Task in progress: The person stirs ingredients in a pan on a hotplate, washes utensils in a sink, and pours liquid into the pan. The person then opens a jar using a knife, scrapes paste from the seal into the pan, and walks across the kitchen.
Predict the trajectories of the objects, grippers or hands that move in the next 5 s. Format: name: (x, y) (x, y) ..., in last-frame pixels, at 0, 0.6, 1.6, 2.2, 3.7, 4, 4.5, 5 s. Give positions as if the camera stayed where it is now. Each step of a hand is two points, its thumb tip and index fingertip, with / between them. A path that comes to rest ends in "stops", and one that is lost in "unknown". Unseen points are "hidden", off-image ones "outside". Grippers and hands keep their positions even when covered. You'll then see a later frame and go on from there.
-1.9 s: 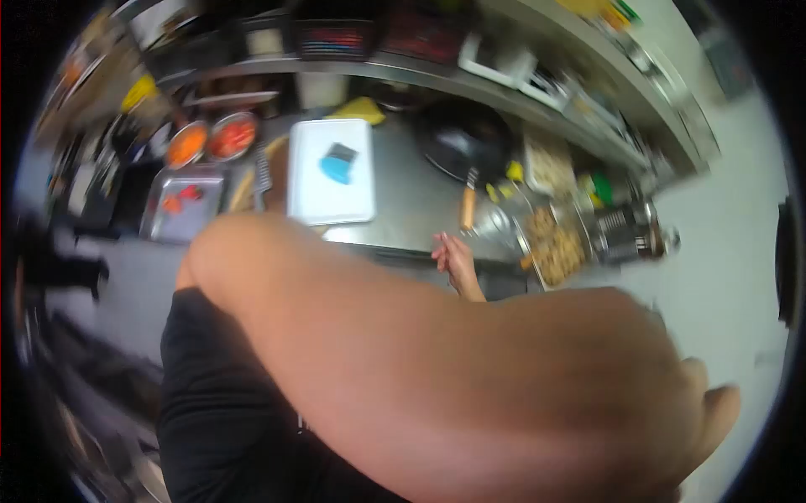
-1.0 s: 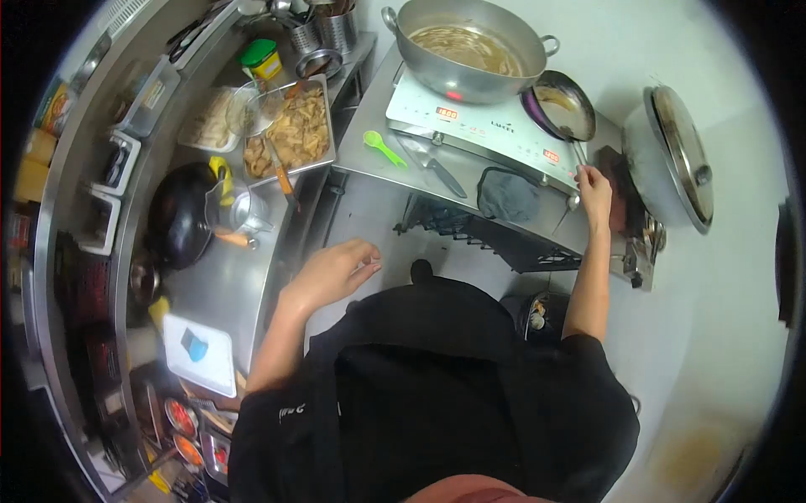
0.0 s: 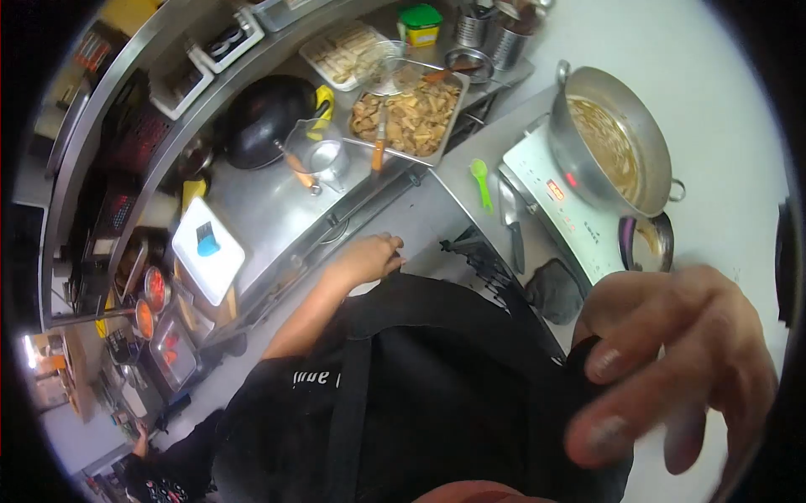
wooden spatula: (441, 74) (435, 73) (618, 87) (607, 137) (637, 157) (635, 172) (666, 133) (670, 140)
metal tasting spoon: hidden hidden hidden hidden (485, 62) (521, 53) (588, 103) (601, 107)
left hand: (402, 263)/(398, 249) (327, 176)/(289, 152) (295, 176)/(292, 136) (409, 95)/(405, 82) (485, 75)/(489, 82) (482, 55)/(483, 70) (569, 90)/(559, 97) (581, 92)/(567, 99)
right hand: (651, 461)/(643, 486) (441, 77)/(440, 82) (643, 153)/(642, 148) (632, 164)/(630, 164) (654, 178)/(659, 188) (645, 187)/(651, 196) (690, 189)/(692, 194) (699, 211)/(703, 211)

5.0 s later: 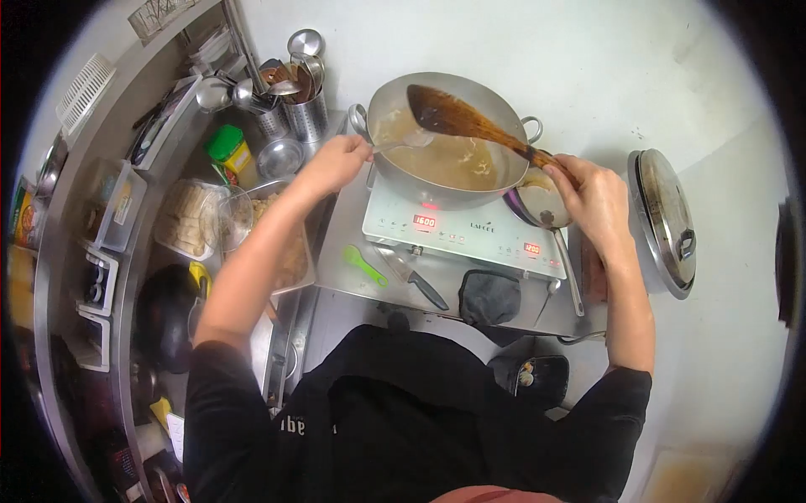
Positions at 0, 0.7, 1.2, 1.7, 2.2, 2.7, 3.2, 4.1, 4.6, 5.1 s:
wooden spatula: (479, 127) (480, 157) (450, 154) (424, 113) (287, 177) (272, 165) hidden hidden hidden hidden
metal tasting spoon: (398, 142) (383, 444) (298, 206) (233, 186) hidden hidden hidden hidden hidden hidden
left hand: (370, 147)/(365, 162) (181, 438)/(153, 436) (194, 215)/(204, 255) (233, 207)/(242, 205) (265, 184)/(266, 185) (266, 171)/(267, 175) (260, 171)/(245, 173) (230, 449)/(203, 453) outside outside
right hand: (554, 170)/(559, 162) (532, 172)/(536, 168) (486, 157)/(495, 155) (473, 149)/(469, 150) (305, 185)/(302, 190) (287, 167)/(289, 174) (262, 183)/(264, 184) (214, 282)/(207, 275) (177, 466)/(170, 465) outside

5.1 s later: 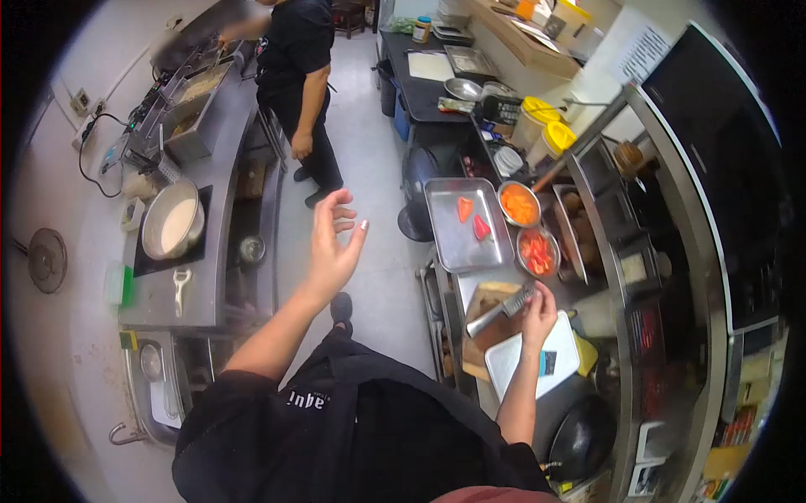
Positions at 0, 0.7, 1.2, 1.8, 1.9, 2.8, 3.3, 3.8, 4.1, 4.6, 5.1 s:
peanut butter jar: (421, 31) (421, 31) (421, 31) (422, 26) (422, 30) (416, 37) (414, 30) (440, 44) (440, 58) (458, 67) (452, 95)
blue jar lid: (423, 20) (423, 20) (423, 20) (424, 12) (424, 16) (420, 22) (415, 13) (436, 6) (438, 16) (456, 26) (460, 48)
left hand: (364, 226)/(347, 193) (375, 64)/(371, 47) (402, 8)/outside (424, 13)/(414, 7) (428, 17)/(419, 10) (425, 21)/(420, 14) (419, 12)/(418, 3) outside (431, 6)/outside (450, 15)/(462, 6) (444, 34)/(472, 30)
right hand: (537, 295)/(536, 285) (437, 156)/(438, 157) (486, 46)/(487, 46) (513, 12)/(521, 8) (516, 13)/(525, 11) (518, 20)/(524, 16) (518, 20)/(523, 15) (461, 31)/(451, 38) (463, 41)/(445, 38) (467, 49)/(462, 48) (462, 80)/(463, 75)

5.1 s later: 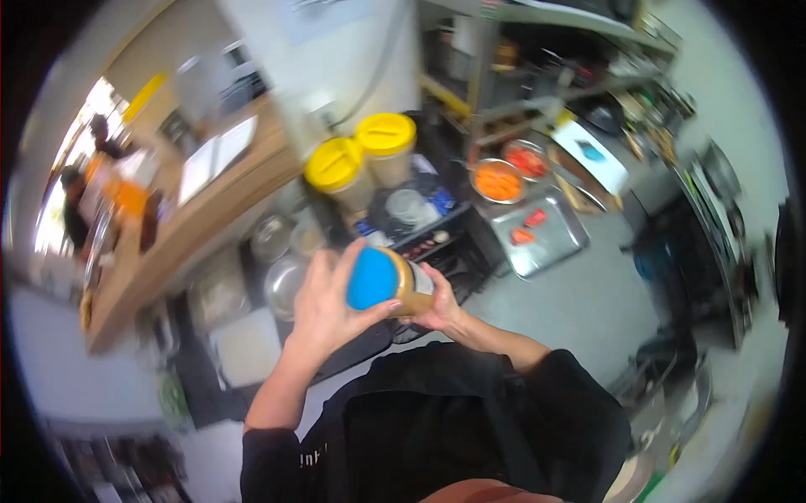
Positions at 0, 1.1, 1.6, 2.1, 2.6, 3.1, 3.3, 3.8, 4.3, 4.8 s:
peanut butter jar: (404, 287) (650, 281) (677, 257) (670, 201) (653, 170) (655, 153) (651, 149) (642, 147) (637, 145) (627, 143)
blue jar lid: (370, 278) (677, 253) (699, 230) (681, 177) (672, 151) (668, 139) (662, 135) (661, 124) (647, 166) (642, 156)
left hand: (395, 312)/(368, 246) (661, 271)/(670, 239) (685, 247)/(691, 224) (674, 194)/(674, 175) (667, 162)/(664, 146) (667, 152)/(660, 137) (663, 144)/(647, 131) (663, 133)/(648, 117) (639, 162)/(637, 167) (639, 170)/(627, 169)
right hand: (428, 265)/(400, 268) (649, 290)/(635, 277) (677, 266)/(659, 257) (676, 205)/(658, 206) (653, 166)/(642, 169) (649, 159)/(649, 142) (650, 157)/(650, 141) (647, 155)/(645, 140) (644, 152)/(641, 138) (631, 172)/(626, 169)

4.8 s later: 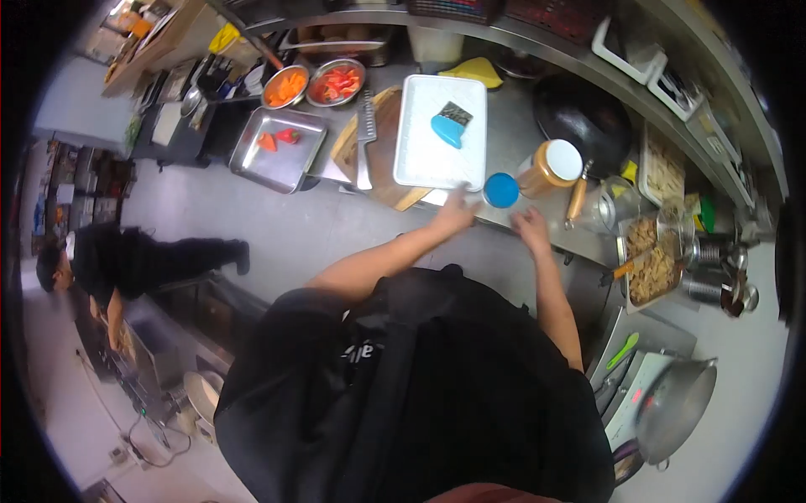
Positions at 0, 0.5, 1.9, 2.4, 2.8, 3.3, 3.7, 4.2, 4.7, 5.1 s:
peanut butter jar: (547, 170) (547, 170) (547, 170) (544, 179) (516, 189) stops
blue jar lid: (501, 190) (501, 190) (493, 138) (491, 130) stops
white jar seal: (563, 160) (563, 160) (563, 160) (557, 162) (529, 175) stops
black-handled kitchen knife: (608, 387) (608, 387) (606, 398) (607, 262) (576, 234) (561, 209) (555, 199) (554, 191) (558, 193) (554, 229)
left hand: (479, 201)/(466, 184) (424, 196)/(429, 182) (499, 176)/(509, 142) (557, 189)/(566, 146) (521, 201)/(535, 155) stops
right hand: (516, 213)/(524, 207) (518, 211)/(522, 207) (599, 404)/(602, 399) (612, 300)/(615, 282) (599, 270)/(596, 253) (591, 240)/(585, 229) (586, 224)/(584, 220) (590, 214)/(585, 214) (580, 228)/(575, 211) (550, 277)/(557, 252)

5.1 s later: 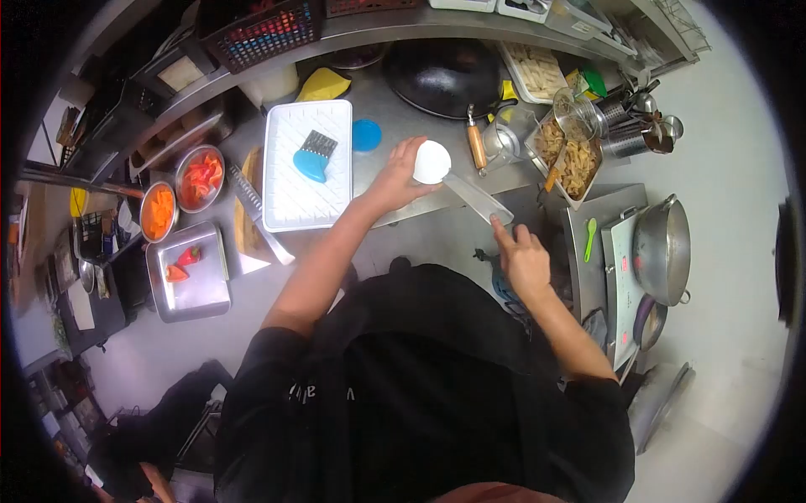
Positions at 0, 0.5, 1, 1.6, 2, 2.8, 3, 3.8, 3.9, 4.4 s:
white jar seal: (431, 162) (432, 161) (434, 154) (441, 154) (436, 155) (431, 150) (431, 149) (420, 151) (422, 152) (425, 137)
black-handled kitchen knife: (485, 204) (502, 176) (503, 156) (505, 145) (500, 159) (492, 148) (493, 143) (481, 127) (484, 128) (489, 147)
left hand: (436, 186)/(425, 138) (446, 182)/(429, 139) (434, 181)/(440, 128) (450, 172)/(439, 126) (456, 175)/(417, 129) (445, 172)/(413, 117) (445, 169)/(415, 122) (412, 173)/(415, 134) (417, 180)/(419, 147) (435, 151)/(426, 146)
right hand: (504, 243)/(497, 220) (531, 201)/(518, 183) (536, 179)/(520, 165) (536, 162)/(521, 148) (531, 179)/(517, 165) (518, 165)/(506, 151) (521, 159)/(508, 146) (522, 136)/(493, 129) (522, 137)/(496, 130) (516, 164)/(504, 151)

